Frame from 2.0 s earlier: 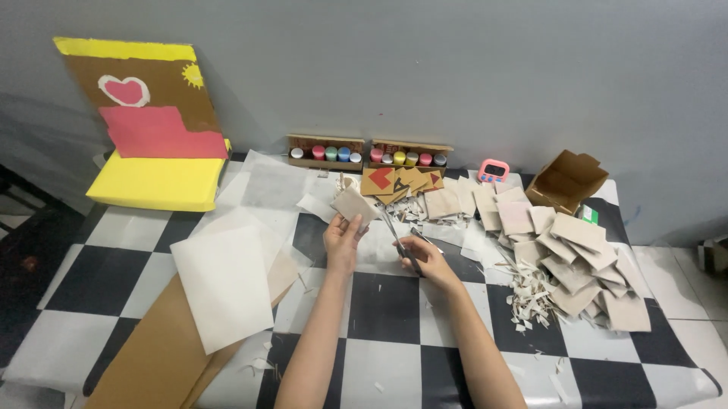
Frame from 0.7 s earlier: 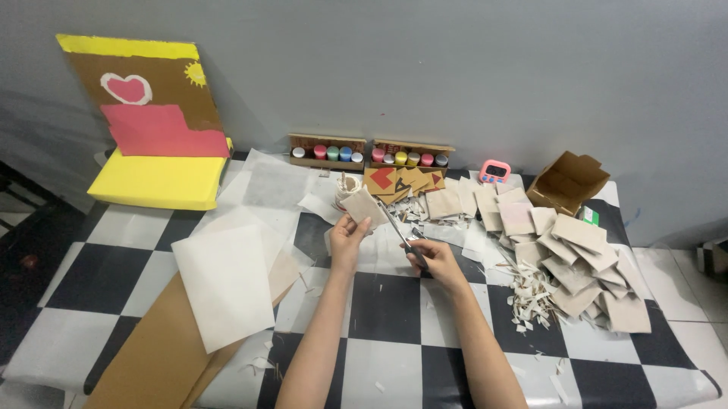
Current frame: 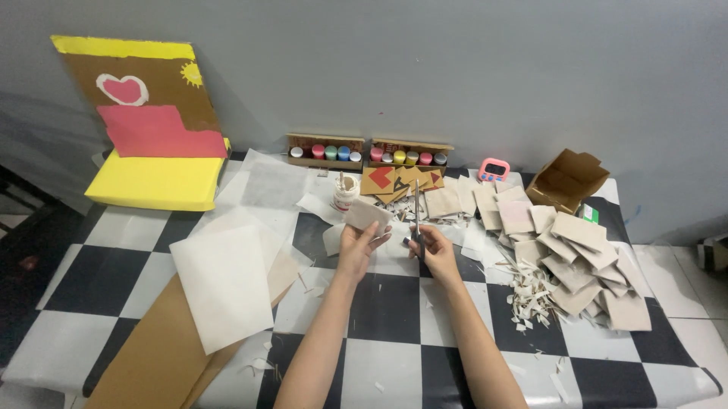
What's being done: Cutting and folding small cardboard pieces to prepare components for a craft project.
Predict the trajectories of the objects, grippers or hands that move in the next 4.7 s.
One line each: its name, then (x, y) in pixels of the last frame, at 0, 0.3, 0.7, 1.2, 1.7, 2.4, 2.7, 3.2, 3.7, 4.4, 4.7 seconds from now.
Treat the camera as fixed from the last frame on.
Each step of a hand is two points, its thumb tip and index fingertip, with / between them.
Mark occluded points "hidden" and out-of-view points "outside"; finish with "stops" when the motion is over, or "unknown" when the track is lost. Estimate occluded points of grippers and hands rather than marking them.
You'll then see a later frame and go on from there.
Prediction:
black-handled scissors: (417, 227) (421, 224) (446, 216) (446, 215) (426, 223) (398, 239) (393, 245) (391, 246) (402, 231) (425, 223) (437, 220)
paper-covered cardboard square: (367, 217) (376, 214) (397, 227) (405, 236) (396, 248) (368, 236) (370, 237) (372, 237) (369, 236) (389, 230) (399, 226)
left hand: (377, 223)/(373, 215) (383, 227)/(376, 217) (395, 237)/(394, 229) (403, 247)/(402, 237) (409, 247)/(404, 233) (376, 223)/(368, 221) (378, 224)/(370, 224) (377, 222)/(372, 222) (374, 220)/(370, 218) (379, 227)/(380, 219) (384, 231)/(383, 225)
right hand: (408, 243)/(411, 227) (410, 240)/(414, 225) (424, 231)/(438, 214) (421, 233)/(437, 216) (408, 245)/(420, 224) (392, 257)/(392, 242) (387, 264)/(386, 248) (386, 261)/(387, 246) (397, 249)/(398, 240) (403, 243)/(416, 227) (412, 238)/(427, 221)

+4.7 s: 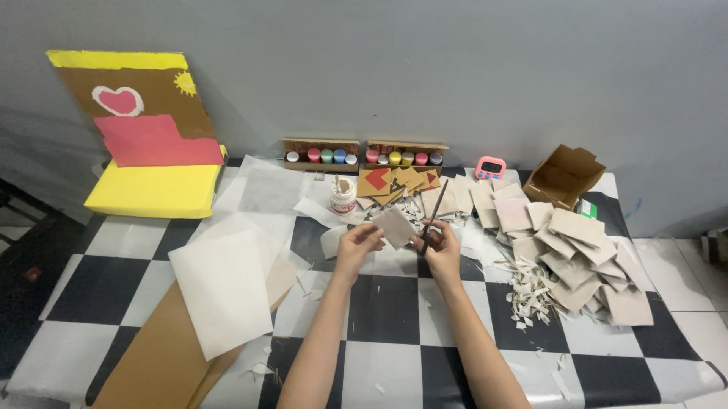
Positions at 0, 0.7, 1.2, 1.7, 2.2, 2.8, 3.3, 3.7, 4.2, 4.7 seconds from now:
black-handled scissors: (432, 220) (407, 236) (392, 244) (397, 234) (398, 235) (389, 246) (387, 243) (387, 244) (395, 238) hidden
paper-covered cardboard square: (395, 227) (356, 216) (353, 214) (371, 222) (371, 222) (349, 214) (354, 216) (353, 217) (352, 216) (397, 240)
left hand: (381, 233)/(379, 227) (367, 225)/(361, 220) (365, 224)/(358, 219) (380, 230)/(374, 225) (381, 230)/(375, 225) (360, 222)/(354, 218) (367, 224)/(361, 221) (367, 225)/(361, 221) (364, 224)/(358, 221) (404, 254)/(396, 241)
right hand: (409, 239)/(423, 222) (399, 246)/(399, 235) (385, 260)/(387, 246) (392, 253)/(392, 240) (393, 253)/(394, 242) (383, 264)/(384, 252) (382, 263)/(382, 251) (382, 261)/(382, 250) (397, 259)/(399, 244) (423, 237)/(418, 230)

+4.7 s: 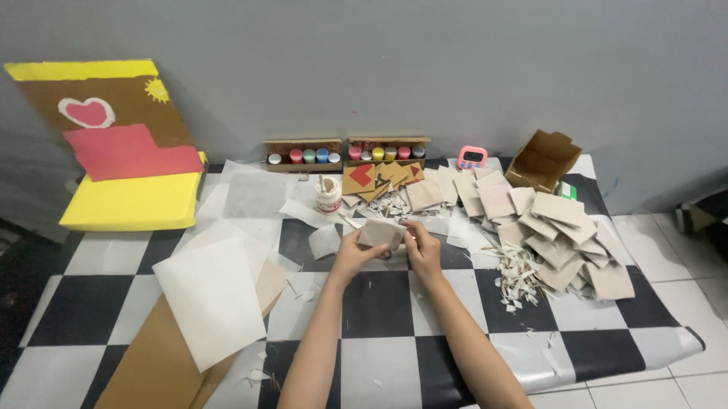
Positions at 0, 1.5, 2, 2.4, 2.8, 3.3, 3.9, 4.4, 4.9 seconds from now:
paper-covered cardboard square: (381, 234) (560, 268) stops
paper-covered cardboard square: (423, 194) (423, 194) (418, 194) (420, 196) (422, 194) (483, 186) (564, 233) stops
left hand: (390, 248)/(381, 235) (379, 236)/(382, 238) (378, 240)/(381, 243) (382, 244)/(385, 245) (381, 243)/(384, 246) (379, 243)/(383, 246) (379, 245)/(383, 248) (382, 241)/(385, 243) (396, 191)/(394, 170)
right hand: (406, 230)/(401, 223) (450, 215)/(468, 199) (416, 193)/(427, 166) (412, 200)/(422, 169) (420, 187)/(422, 172) (483, 181)/(484, 170) (557, 187)/(566, 176) (416, 196)/(426, 185) (409, 201)/(428, 191)

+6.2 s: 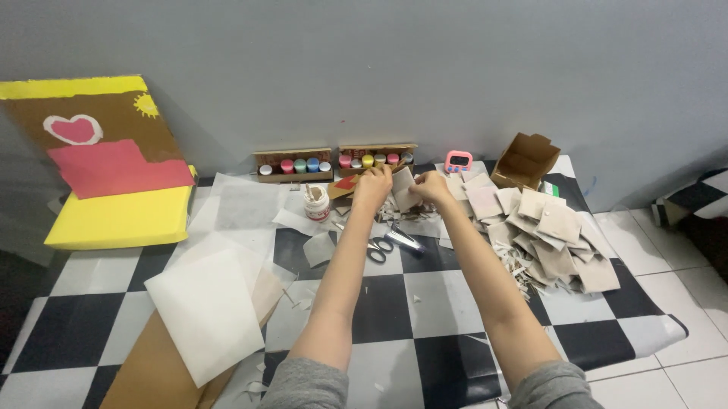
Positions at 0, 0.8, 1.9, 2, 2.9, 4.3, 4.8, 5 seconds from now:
paper-covered cardboard square: (405, 189) (442, 179) (514, 205) stops
long translucent white tissue sheet: (232, 226) (232, 226) (232, 226) (232, 226) (226, 247) (339, 295) (357, 303) (356, 295)
white paper sheet: (206, 314) (206, 314) (206, 314) (206, 314) (192, 322) (213, 305) (202, 324) (202, 324)
left hand: (380, 174)/(380, 165) (383, 180)/(384, 170) (310, 268)/(307, 252) (293, 277)/(284, 259) (204, 321)/(209, 310) (230, 306)/(239, 279) (373, 315)/(362, 286) (381, 321)/(368, 290)
right hand: (408, 190)/(415, 185) (448, 178)/(453, 162) (354, 269)/(348, 253) (344, 278)/(339, 262) (253, 250)/(254, 235) (440, 317)/(443, 328) (390, 233)/(398, 221) (345, 208)/(352, 192)

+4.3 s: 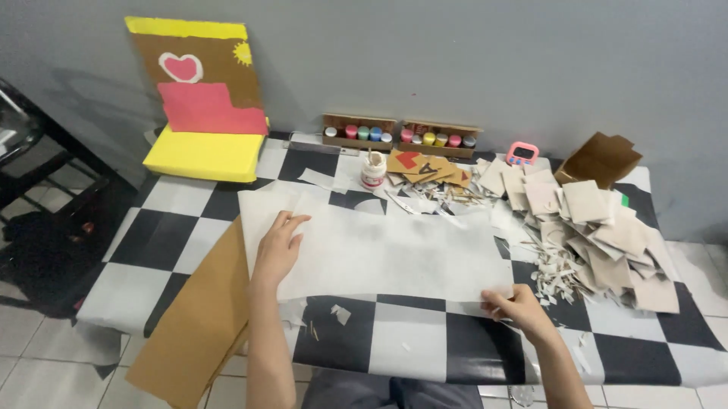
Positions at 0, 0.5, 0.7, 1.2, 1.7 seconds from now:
long translucent white tissue sheet: (392, 252) (408, 263) (407, 257) (399, 260) (399, 260)
white paper sheet: (284, 236) (273, 251) stops
left hand: (297, 241)/(308, 220) (421, 277)/(414, 250) (427, 284)/(419, 256) (428, 285)/(420, 256) (422, 267)/(420, 253)
right hand: (485, 295)/(485, 306) (448, 206)/(458, 197) (408, 178)/(417, 164) (406, 174)/(413, 164) (401, 177)/(413, 172)

